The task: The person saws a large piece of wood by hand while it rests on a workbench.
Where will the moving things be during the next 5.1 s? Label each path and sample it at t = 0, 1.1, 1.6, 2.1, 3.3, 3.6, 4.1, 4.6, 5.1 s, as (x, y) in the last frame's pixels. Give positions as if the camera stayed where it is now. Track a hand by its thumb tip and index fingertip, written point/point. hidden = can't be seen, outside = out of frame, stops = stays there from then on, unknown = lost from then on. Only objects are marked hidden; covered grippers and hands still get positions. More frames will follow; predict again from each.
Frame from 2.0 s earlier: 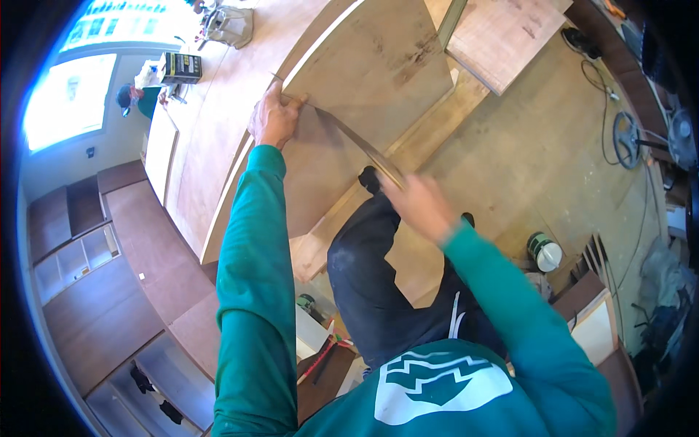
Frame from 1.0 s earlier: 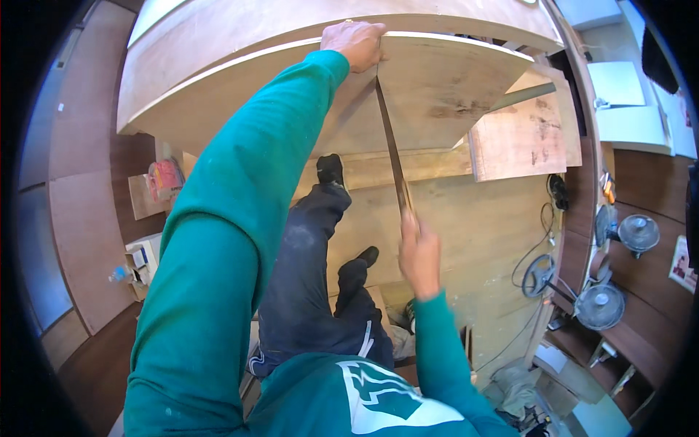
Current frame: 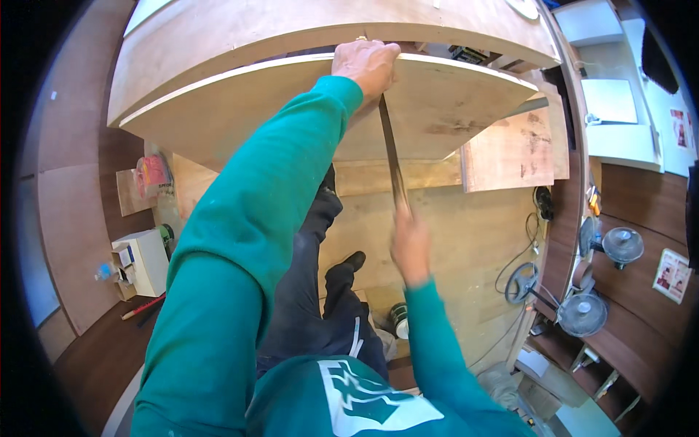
narrow hand saw with wooden handle: (392, 153) (391, 126) (400, 213) (389, 175) (374, 135) (376, 70) (396, 127) (375, 129) (375, 130)
large plywood panel: (355, 118) (376, 111) (370, 116) (365, 114) (362, 121) (305, 130) (344, 140) stops
left hand: (387, 71)/(386, 59) (379, 81)/(370, 59) (366, 73)/(357, 51) (368, 72)/(361, 49) (376, 93)/(373, 88) (386, 102)/(385, 99) (357, 115)/(363, 97) (341, 119)/(331, 105) (344, 123)/(332, 104)
right hand: (397, 202)/(392, 212) (382, 167)/(384, 172) (397, 291)/(406, 270) (387, 239)/(394, 225) (389, 137)/(395, 140) (390, 148)/(385, 157) (393, 157)/(393, 162) (380, 164)/(381, 162) (378, 166)/(379, 164)

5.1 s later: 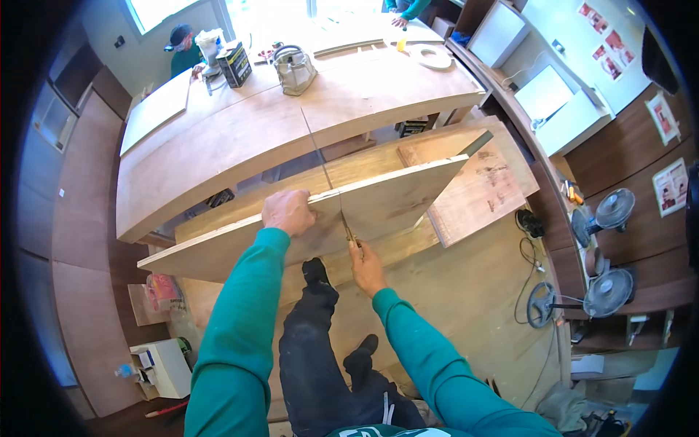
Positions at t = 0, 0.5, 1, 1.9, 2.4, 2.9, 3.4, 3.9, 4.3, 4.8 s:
narrow hand saw with wooden handle: (343, 216) (344, 216) (347, 213) (355, 235) (354, 217) (370, 281) (360, 250) (347, 207) (367, 272) (364, 266)
large plywood panel: (320, 227) (320, 229) (323, 228) (340, 221) (346, 220) (337, 218) (339, 218) (345, 214) (338, 213) (338, 214)
left hand: (316, 215)/(304, 203) (317, 216)/(306, 202) (346, 201)/(337, 184) (339, 194)/(328, 183) (339, 193)/(330, 185) (330, 188)/(323, 180) (331, 186)/(322, 180) (338, 186)/(329, 179) (332, 182)/(323, 176) (328, 179)/(322, 172)
right hand: (351, 243)/(355, 243) (352, 244)/(355, 243) (355, 243)/(360, 241) (361, 271)/(364, 264) (355, 251)/(356, 251) (385, 338)/(388, 325) (366, 289)/(366, 284) (352, 235)/(351, 241) (381, 325)/(385, 313) (376, 318)/(379, 310)

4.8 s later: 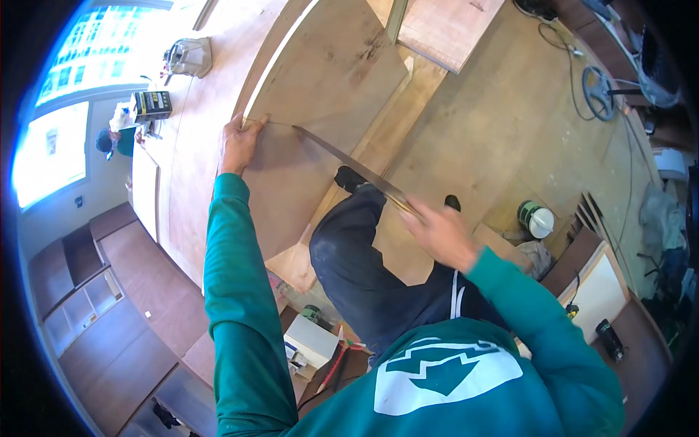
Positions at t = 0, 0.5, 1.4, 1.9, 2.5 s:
narrow hand saw with wooden handle: (358, 167) (299, 130) (309, 128) (306, 132) (303, 118)
left hand: (266, 117)/(261, 115) (274, 117)/(268, 115) (283, 116)/(273, 118) (282, 117)/(273, 117) (274, 106)/(264, 107)
right hand: (403, 216)/(406, 200) (319, 151)/(330, 146) (332, 158)/(343, 156) (331, 157)/(340, 152) (329, 146)/(338, 142)

